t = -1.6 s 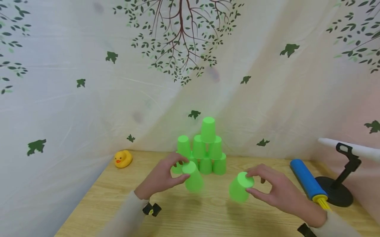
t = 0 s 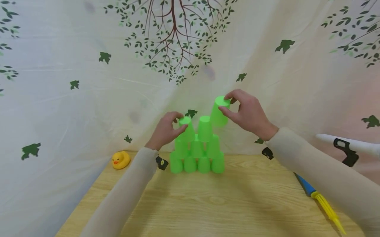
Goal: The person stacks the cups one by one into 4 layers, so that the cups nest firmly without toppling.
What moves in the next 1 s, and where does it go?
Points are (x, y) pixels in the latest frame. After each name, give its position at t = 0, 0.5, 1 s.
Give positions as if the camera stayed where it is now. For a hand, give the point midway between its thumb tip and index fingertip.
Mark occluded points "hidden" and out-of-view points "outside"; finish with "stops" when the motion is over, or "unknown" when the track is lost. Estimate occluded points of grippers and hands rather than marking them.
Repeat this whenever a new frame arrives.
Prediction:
green plastic cup: (220, 111) (209, 102) (195, 106)
right hand: (223, 105) (212, 95) (195, 98)

